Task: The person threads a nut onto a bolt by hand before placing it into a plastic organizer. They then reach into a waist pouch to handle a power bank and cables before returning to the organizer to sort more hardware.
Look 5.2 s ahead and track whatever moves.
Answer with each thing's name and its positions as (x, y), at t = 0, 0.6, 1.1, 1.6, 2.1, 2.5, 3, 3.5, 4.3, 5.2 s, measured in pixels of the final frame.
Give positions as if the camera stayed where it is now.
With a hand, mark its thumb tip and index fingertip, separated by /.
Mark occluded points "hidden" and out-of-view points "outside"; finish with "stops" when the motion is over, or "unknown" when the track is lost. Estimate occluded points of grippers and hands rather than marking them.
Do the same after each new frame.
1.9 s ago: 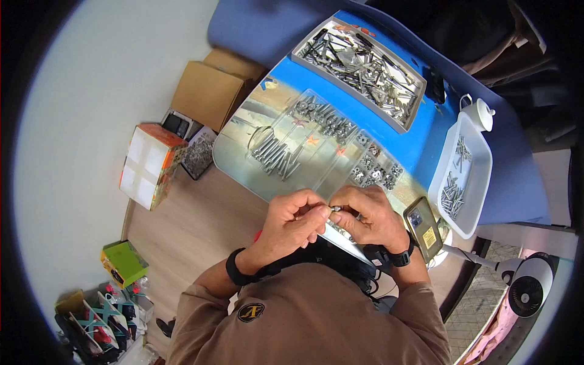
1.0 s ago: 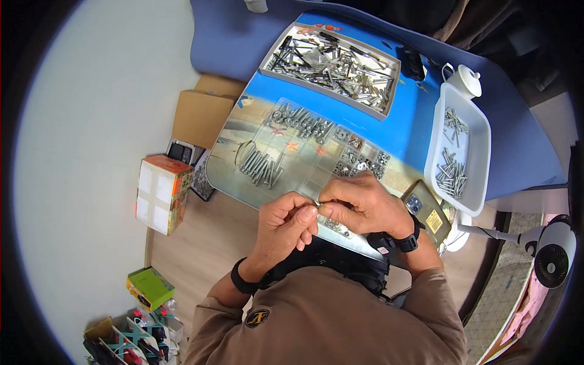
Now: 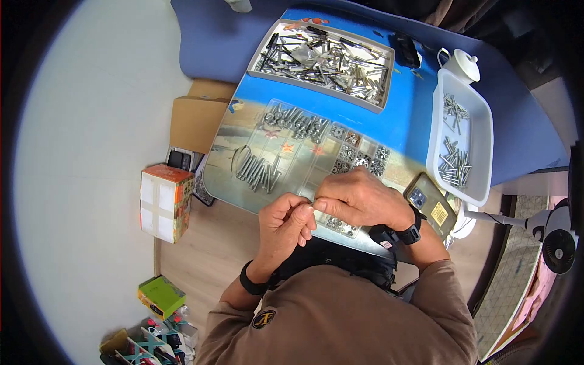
silver bolt: (310, 204) (311, 206) (305, 209) stops
left hand: (308, 205)/(312, 210) (309, 210)/(305, 206) stops
right hand: (319, 211)/(317, 199) (317, 210)/(315, 201) (315, 211)/(316, 203) (314, 214)/(315, 205) (312, 211)/(314, 205) stops

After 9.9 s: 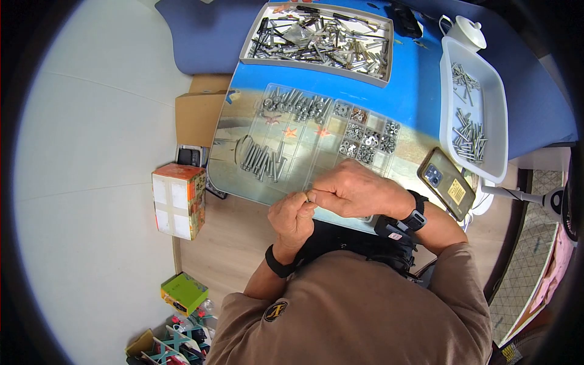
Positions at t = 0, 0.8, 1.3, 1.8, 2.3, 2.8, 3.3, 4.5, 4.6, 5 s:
silver bolt: (308, 199) (311, 198) (307, 200) (307, 202) (305, 202) (307, 201) (292, 186) (293, 105) (292, 106) (299, 112)
silver hex nut: (311, 198) (310, 199) (312, 198) (311, 200) (311, 200) (310, 200) (288, 188) (290, 106) (290, 107) (297, 113)
left hand: (311, 199)/(306, 193) (311, 198)/(305, 194) (311, 202)/(304, 197) (312, 202)/(304, 197) (310, 204)/(305, 196) (309, 204)/(304, 195) (284, 192)/(286, 184) (305, 102)/(301, 100) (306, 103)/(301, 102) (311, 110)/(307, 107)
right hand: (314, 203)/(322, 197) (315, 198)/(313, 192) (314, 201)/(316, 195) (314, 200)/(318, 198) (314, 202)/(317, 199) (312, 203)/(318, 198) (324, 197)/(327, 191) (340, 213)/(340, 209) stops

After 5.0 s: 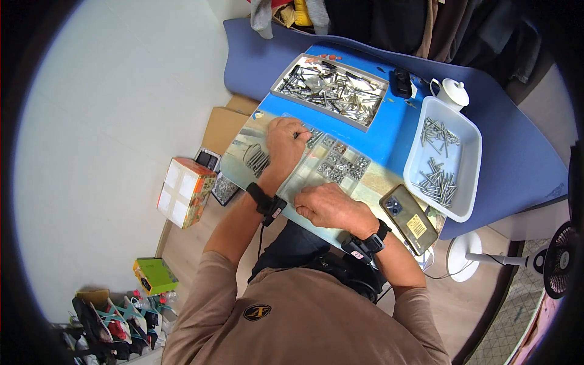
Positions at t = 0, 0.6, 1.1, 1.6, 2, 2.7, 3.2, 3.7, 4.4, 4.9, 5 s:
silver bolt: hidden hidden hidden (272, 169) (280, 176) stops
left hand: (306, 136)/(304, 133) (274, 161)/(275, 150) (272, 180)/(269, 175) (270, 172)/(268, 169) (275, 177)/(285, 163) (288, 183)/(283, 179) stops
right hand: (303, 210)/(304, 207) (303, 210)/(306, 207) (301, 209)/(303, 205) (301, 209)/(301, 205) (321, 193)/(320, 188) (328, 139)/(329, 138) (330, 141)/(331, 141) (330, 141)/(333, 143) (324, 146)/(327, 143) stops

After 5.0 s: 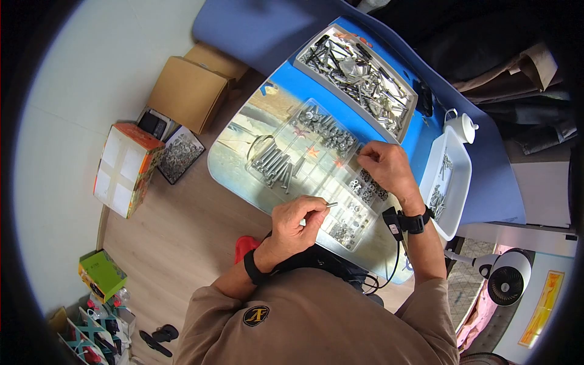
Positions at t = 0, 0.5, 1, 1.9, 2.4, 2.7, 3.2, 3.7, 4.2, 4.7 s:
small metal washer: (357, 157) (354, 188) (335, 195) (332, 196) (329, 196) (324, 202) hidden hidden hidden hidden
left hand: (325, 209)/(322, 207) (320, 204)/(321, 195) (325, 205)/(323, 199) (324, 207)/(324, 199) (323, 206)/(323, 199) (322, 207)/(318, 191) (322, 208)/(320, 192) (320, 207)/(327, 198) (318, 208)/(322, 202) (318, 205)/(326, 197)
right hand: (363, 160)/(364, 157) (356, 179)/(359, 181) (337, 191)/(339, 190) (335, 197)/(336, 193) (328, 201)/(332, 187) (327, 205)/(329, 184) (333, 208)/(327, 188) (391, 203)/(392, 192) (396, 183)/(395, 178) (395, 180)/(395, 177)

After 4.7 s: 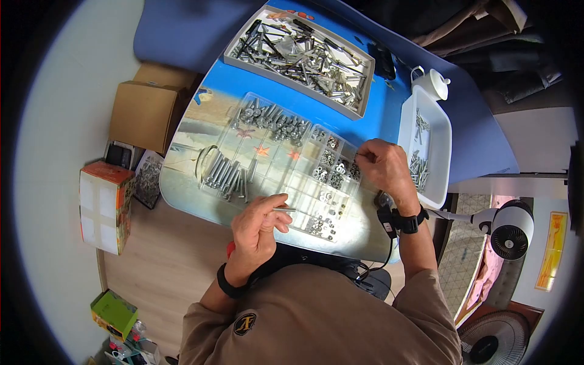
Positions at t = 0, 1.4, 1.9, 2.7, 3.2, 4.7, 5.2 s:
silver bolt: (282, 210) (291, 200) (290, 197) (286, 199) (283, 198) stops
silver hex nut: (356, 156) (300, 197) (297, 193) (290, 199) (287, 197) (286, 198) (291, 197)
left hand: (273, 212)/(282, 200) (288, 205)/(286, 193) (290, 199)/(286, 193) (285, 200)/(283, 198) stops
right hand: (363, 159)/(363, 155) (303, 203)/(305, 194) (300, 200)/(301, 191) (296, 203)/(293, 195) (289, 203)/(293, 194) (291, 199)/(296, 195) (299, 199)/(300, 190)

